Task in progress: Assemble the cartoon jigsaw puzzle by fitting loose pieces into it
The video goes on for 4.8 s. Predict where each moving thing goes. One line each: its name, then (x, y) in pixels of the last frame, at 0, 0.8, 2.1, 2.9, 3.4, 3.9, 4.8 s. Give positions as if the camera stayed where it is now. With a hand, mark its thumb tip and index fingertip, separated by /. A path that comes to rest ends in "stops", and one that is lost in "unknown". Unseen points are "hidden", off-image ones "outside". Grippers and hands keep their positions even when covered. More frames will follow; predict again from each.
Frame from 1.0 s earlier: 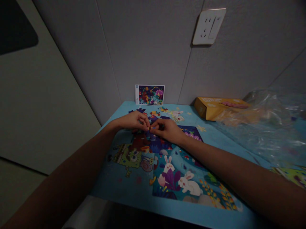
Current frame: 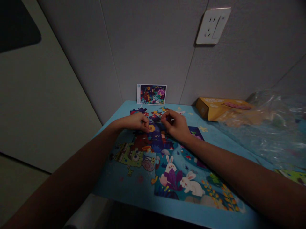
purple puzzle piece with yellow circle: (152, 128) (152, 129) (150, 127) (158, 126) stops
left hand: (150, 133)/(144, 131) (149, 132)/(144, 131) (148, 128)/(144, 126) (145, 114)/(142, 116) (140, 113)/(140, 115) (137, 110)/(138, 111) (149, 114)/(140, 113)
right hand: (162, 120)/(162, 120) (156, 135)/(162, 133) (156, 146)/(152, 139) (169, 196)/(155, 158) (176, 182)/(169, 159) (161, 133)/(164, 132) (179, 125)/(183, 130)

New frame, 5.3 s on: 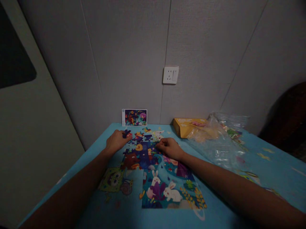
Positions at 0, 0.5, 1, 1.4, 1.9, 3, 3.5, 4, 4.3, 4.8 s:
reddish brown puzzle piece: hidden hidden hidden hidden hidden hidden hidden (144, 139) (154, 133) (154, 136)
left hand: (132, 136)/(126, 135) (129, 136)/(123, 135) (129, 137)/(125, 134) (142, 145)/(146, 133) (138, 141)/(136, 135) (133, 142)/(133, 138) (129, 140)/(128, 137) (143, 145)/(146, 131) (136, 138)/(135, 128) (140, 138)/(136, 134)
right hand: (157, 146)/(160, 150) (157, 146)/(160, 150) (157, 144)/(160, 149) (141, 137)/(142, 136) (159, 133)/(160, 132) (157, 133)/(158, 131) (150, 137)/(150, 138) (147, 138)/(146, 140) (157, 130)/(158, 134) (156, 134)/(159, 131)

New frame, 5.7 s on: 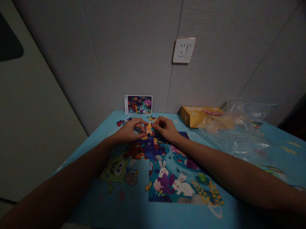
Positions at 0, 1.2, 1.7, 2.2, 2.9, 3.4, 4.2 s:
orange fox puzzle piece: (149, 130) (144, 165) (143, 165) (143, 166) (143, 167) (143, 166) (139, 163)
left hand: (146, 135)/(146, 127) (143, 159)/(140, 152) (140, 160)/(136, 154) (140, 161)/(136, 159) (139, 162)/(136, 160) (139, 163)/(134, 155) (136, 161)/(133, 155)
right hand: (151, 126)/(154, 126) (143, 160)/(152, 155) (148, 163)/(152, 158) (148, 164)/(144, 159) (145, 160)/(149, 159) (147, 159)/(151, 161) (145, 178)/(154, 176)

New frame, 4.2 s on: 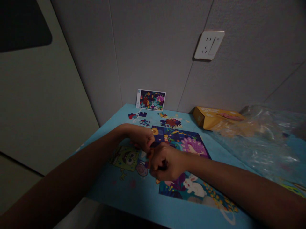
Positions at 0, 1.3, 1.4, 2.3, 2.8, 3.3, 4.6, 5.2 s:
light blue patterned puzzle piece: (143, 122) (147, 121) (153, 119) (154, 129) (154, 133) (153, 134) stops
left hand: (147, 154)/(145, 148) (147, 125)/(144, 119) (150, 123)/(148, 118) (157, 121)/(156, 123) (160, 124)/(147, 128) (162, 127)/(147, 131) (163, 131)/(147, 136) (158, 127)/(149, 131)
right hand: (157, 171)/(166, 171) (161, 125)/(164, 127) (161, 126)/(161, 123) (158, 131)/(161, 133) (155, 140)/(157, 139) (154, 142)/(157, 142) (154, 148)/(157, 147) (155, 147)/(157, 147)

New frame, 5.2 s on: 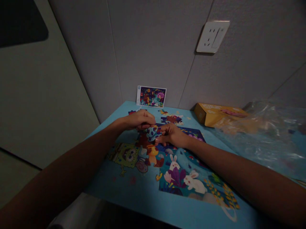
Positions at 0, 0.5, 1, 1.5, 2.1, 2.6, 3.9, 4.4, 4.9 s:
red and purple puzzle piece: (132, 113) (132, 113) (132, 113) (132, 113) (132, 113) (133, 113) (141, 110) (167, 132) (165, 137)
light blue patterned puzzle piece: (153, 133) (154, 134) (155, 134) (154, 134) (155, 135) (163, 116) (163, 128) hidden hidden
left hand: (158, 123)/(149, 128) (158, 129)/(153, 129) (158, 130)/(153, 129) (158, 130)/(154, 130) (157, 131)/(153, 132) (131, 107)/(130, 109) (142, 111)/(143, 107) (168, 129)/(168, 127) (137, 113)/(139, 112)
right hand: (154, 144)/(157, 144) (154, 144)/(157, 144) (155, 144)/(157, 145) (155, 145)/(158, 145) (156, 146)/(158, 146) (163, 119)/(168, 127) (164, 133)/(173, 129) (167, 130)/(179, 137) (163, 138)/(169, 133)

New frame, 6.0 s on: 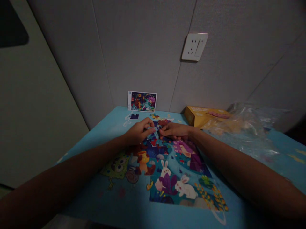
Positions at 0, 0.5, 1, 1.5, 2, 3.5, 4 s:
dark blue puzzle piece: (134, 116) (134, 116) (134, 116) (134, 116) (134, 116) (137, 120) (151, 128)
blue and white patterned puzzle piece: (153, 132) (153, 138) (151, 140) (151, 131) (152, 129) hidden (176, 120)
left hand: (154, 129)/(152, 128) (153, 149)/(155, 134) (155, 149)/(154, 137) (155, 138)/(155, 129) (151, 135)/(153, 129) (136, 123)/(137, 113) (148, 131)/(151, 125)
right hand: (157, 133)/(162, 140) (156, 137)/(164, 138) (156, 131)/(162, 133) (153, 135)/(161, 138) (153, 133)/(159, 134) (166, 119)/(164, 118) (153, 136)/(150, 123)

